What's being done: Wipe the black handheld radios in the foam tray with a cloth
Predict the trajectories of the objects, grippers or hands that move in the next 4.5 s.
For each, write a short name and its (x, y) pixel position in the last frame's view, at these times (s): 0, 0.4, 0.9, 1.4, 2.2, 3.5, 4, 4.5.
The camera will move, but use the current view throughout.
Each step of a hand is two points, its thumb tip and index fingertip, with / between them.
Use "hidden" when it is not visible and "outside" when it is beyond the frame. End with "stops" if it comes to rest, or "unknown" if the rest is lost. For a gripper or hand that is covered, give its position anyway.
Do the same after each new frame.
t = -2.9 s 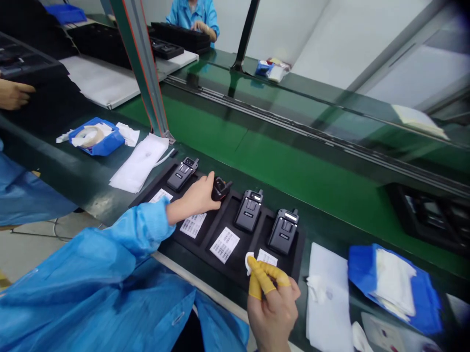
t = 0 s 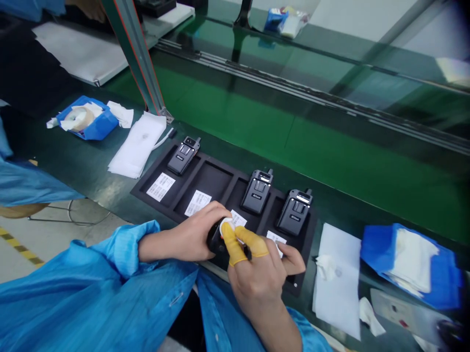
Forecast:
black handheld radio: (217, 238) (215, 234) (216, 231) (226, 171) stops
black handheld radio: (257, 192) (257, 192) (257, 192) (257, 192) (254, 195) (244, 241) stops
small white wiping cloth: (227, 226) (249, 229) (251, 237) (263, 246) (295, 248) (267, 236) (266, 234) (258, 238)
left hand: (219, 249)/(236, 225) (210, 246)/(229, 227) (207, 243)/(229, 222) (229, 173)/(220, 137) (248, 218)/(257, 174) (238, 249)/(262, 232) stops
right hand: (250, 250)/(231, 243) (261, 248)/(251, 245) (263, 258)/(255, 257) (274, 268)/(265, 263) (300, 265)/(296, 254) (285, 259)/(270, 250) (281, 258)/(267, 256) (278, 261)/(260, 251)

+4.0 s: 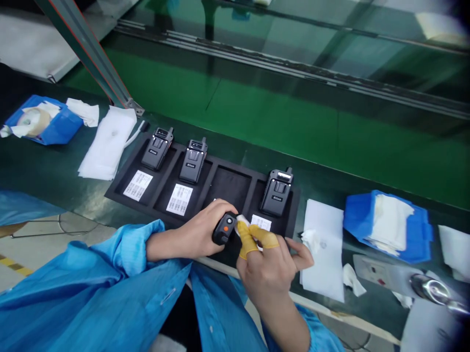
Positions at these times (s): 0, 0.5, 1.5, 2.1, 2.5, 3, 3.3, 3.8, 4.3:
black handheld radio: (225, 228) (223, 231) (221, 234) (222, 228) (223, 231) (225, 235) (225, 218) (235, 175) (235, 171)
black handheld radio: (277, 193) (277, 193) (277, 193) (277, 193) (277, 193) (277, 193) (277, 193) (277, 193) (281, 183)
small white wiping cloth: (242, 222) (233, 228) (231, 221) (264, 236) (261, 235) (240, 223) (265, 232) (281, 242) (290, 249)
left hand: (220, 239)/(240, 217) (219, 239)/(240, 218) (222, 241)/(241, 221) (215, 239)/(237, 218) (217, 241)/(240, 221) (222, 244)/(243, 225) (227, 228)/(245, 198) (251, 155)/(243, 146) (291, 204)/(293, 168)
right hand: (257, 245)/(243, 244) (253, 247)/(235, 241) (249, 244)/(232, 240) (275, 255)/(269, 256) (272, 255)/(265, 253) (259, 247)/(245, 250) (277, 251)/(268, 246) (292, 264)/(282, 248) (294, 265)/(291, 255)

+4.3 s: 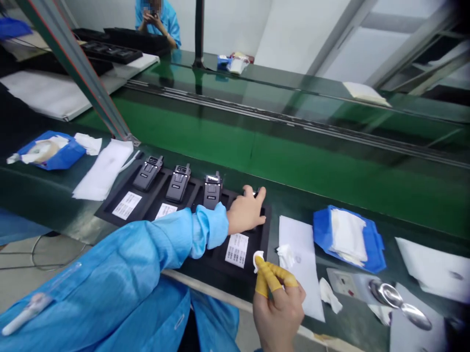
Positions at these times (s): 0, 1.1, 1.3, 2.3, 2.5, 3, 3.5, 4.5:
black handheld radio: (253, 202) (209, 248) (209, 246) (211, 248) (208, 245) (205, 235) (208, 247) (209, 252)
small white wiping cloth: (258, 259) (219, 238) (229, 234) (227, 235) (274, 237) (413, 297) (319, 253) (216, 237)
left hand: (264, 221)/(262, 190) (202, 260)/(219, 237) (201, 260)/(220, 239) (201, 259)/(221, 239) (197, 257)/(220, 239) (213, 250)/(221, 227) (203, 261)/(219, 238) (211, 265)/(223, 240)
right hand: (263, 274)/(258, 264) (233, 257)/(220, 255) (241, 252)/(229, 243) (244, 256)/(231, 253) (285, 261)/(276, 254) (430, 318)/(418, 306) (310, 272)/(307, 265) (233, 259)/(219, 254)

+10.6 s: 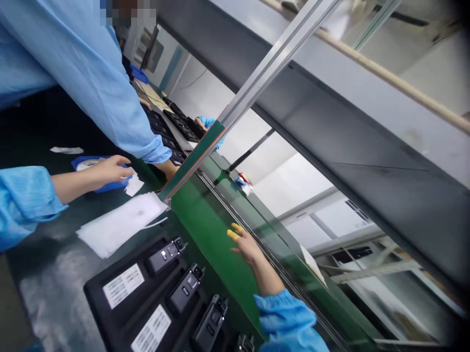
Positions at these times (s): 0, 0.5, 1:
black foam tray: (162, 135) (162, 135) (186, 171)
left hand: (135, 172)/(129, 163) (155, 186)/(152, 179) (163, 183)/(161, 175)
right hand: (227, 231)/(230, 224) (212, 212)/(211, 215) (206, 198)/(201, 202)

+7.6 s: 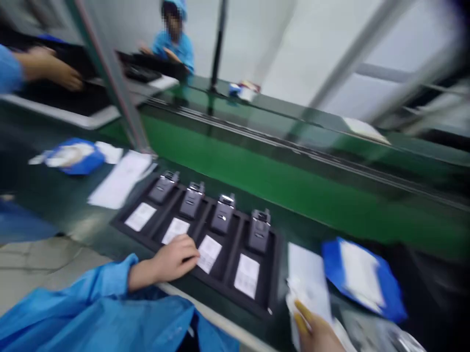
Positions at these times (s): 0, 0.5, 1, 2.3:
small white wiping cloth: (324, 315) (292, 300) (411, 321) (264, 214)
left hand: (196, 255)/(199, 259) (199, 259)/(200, 263) (236, 261)/(237, 262) (252, 265)/(261, 252)

